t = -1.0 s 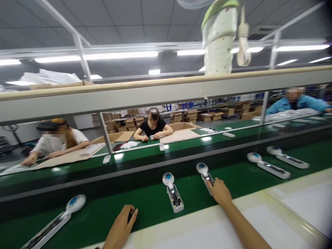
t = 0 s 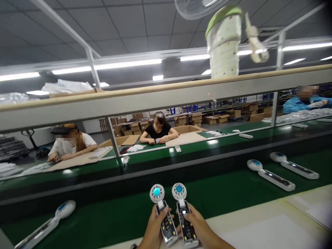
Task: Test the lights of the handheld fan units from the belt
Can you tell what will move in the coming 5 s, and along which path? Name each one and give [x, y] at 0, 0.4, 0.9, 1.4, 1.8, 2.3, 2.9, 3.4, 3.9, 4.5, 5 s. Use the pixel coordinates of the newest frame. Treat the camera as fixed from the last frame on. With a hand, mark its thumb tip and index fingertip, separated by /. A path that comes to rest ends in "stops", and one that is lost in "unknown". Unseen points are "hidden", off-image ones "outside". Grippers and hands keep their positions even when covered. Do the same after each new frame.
white handheld fan with blue hub: [163, 214] [160, 215] [163, 215] [167, 214] [166, 215] [166, 216] [166, 216] [165, 217] [165, 218] [164, 218] [155, 234]
white handheld fan with blue hub: [184, 214] [183, 217] [184, 215] [184, 214] [184, 215] [183, 215] [183, 215] [181, 215] [180, 216] [179, 218] [201, 227]
left hand: [169, 208]/[165, 205] [173, 222]/[170, 208] [174, 222]/[171, 208] [175, 221]/[171, 207] [175, 222]/[171, 208] [175, 223]/[171, 208] [176, 225]/[171, 209] [176, 228]/[171, 209] [176, 228]/[171, 210] [176, 227]/[170, 208] [157, 201]/[173, 220]
right hand: [183, 212]/[181, 204] [183, 216]/[181, 206] [183, 217]/[181, 207] [183, 217]/[181, 206] [184, 218]/[181, 207] [184, 218]/[182, 206] [184, 219]/[182, 206] [184, 224]/[181, 206] [185, 224]/[182, 206] [185, 226]/[182, 205] [206, 191]/[204, 217]

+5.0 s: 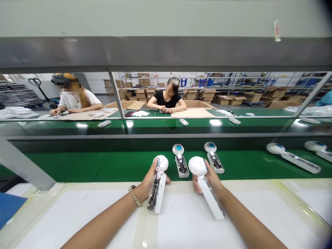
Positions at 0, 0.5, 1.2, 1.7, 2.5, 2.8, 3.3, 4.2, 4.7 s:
white handheld fan with blue hub: [158, 184] [132, 159] [98, 161] stops
white handheld fan with blue hub: [206, 187] [200, 173] [195, 160] stops
white handheld fan with blue hub: [181, 160] [181, 160] [158, 158] [163, 161] [168, 176] [169, 176] stops
white handheld fan with blue hub: [214, 157] [214, 157] [180, 158] [181, 172] [182, 177] [185, 176] stops
left hand: [157, 159]/[169, 175] [140, 153]/[130, 149] [165, 168]/[159, 158] [167, 168]/[168, 162] [172, 181]/[172, 168] [173, 182]/[173, 169] [175, 182]/[174, 167] [175, 181]/[174, 166] [175, 184]/[174, 167]

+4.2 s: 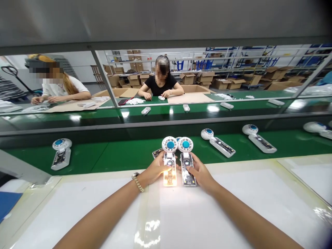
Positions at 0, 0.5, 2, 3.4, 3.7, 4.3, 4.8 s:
white handheld fan with blue hub: [170, 162] [170, 161] [168, 163] [21, 153] stops
white handheld fan with blue hub: [187, 162] [187, 161] [187, 164] [72, 153] stops
white handheld fan with blue hub: [218, 142] [218, 142] [218, 142] [156, 149] [160, 172] [164, 173] [167, 174]
white handheld fan with blue hub: [259, 138] [259, 138] [259, 138] [208, 147] [194, 168] [190, 166] [191, 166]
left hand: [174, 167]/[173, 153] [175, 169]/[173, 154] [171, 163]/[172, 156] [162, 142]/[162, 144] [169, 165]/[166, 160] [173, 175]/[171, 164] [174, 175]/[172, 165]
right hand: [186, 165]/[186, 152] [186, 166]/[187, 152] [189, 163]/[185, 155] [198, 152]/[200, 150] [192, 166]/[191, 156] [190, 167]/[188, 159] [191, 167]/[188, 158]

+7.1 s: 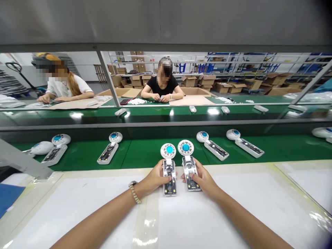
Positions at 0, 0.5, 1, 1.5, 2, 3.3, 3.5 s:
white handheld fan with blue hub: [169, 169] [152, 169] [136, 149] stops
white handheld fan with blue hub: [189, 165] [167, 160] [152, 149] stops
white handheld fan with blue hub: [212, 145] [212, 145] [212, 145] [212, 145] [198, 153] [162, 164] [163, 164]
white handheld fan with blue hub: [244, 143] [244, 143] [229, 141] [225, 143] [236, 155] [180, 159] [180, 159]
left hand: [175, 178]/[173, 164] [157, 150]/[163, 160] [153, 156]/[152, 146] [185, 152]/[180, 154] [190, 154]/[185, 147] [168, 169]/[167, 158] [169, 169]/[167, 158]
right hand: [190, 173]/[189, 159] [178, 146]/[169, 155] [222, 141]/[221, 137] [214, 147]/[217, 152] [204, 154]/[203, 149] [180, 162]/[179, 154] [180, 162]/[179, 155]

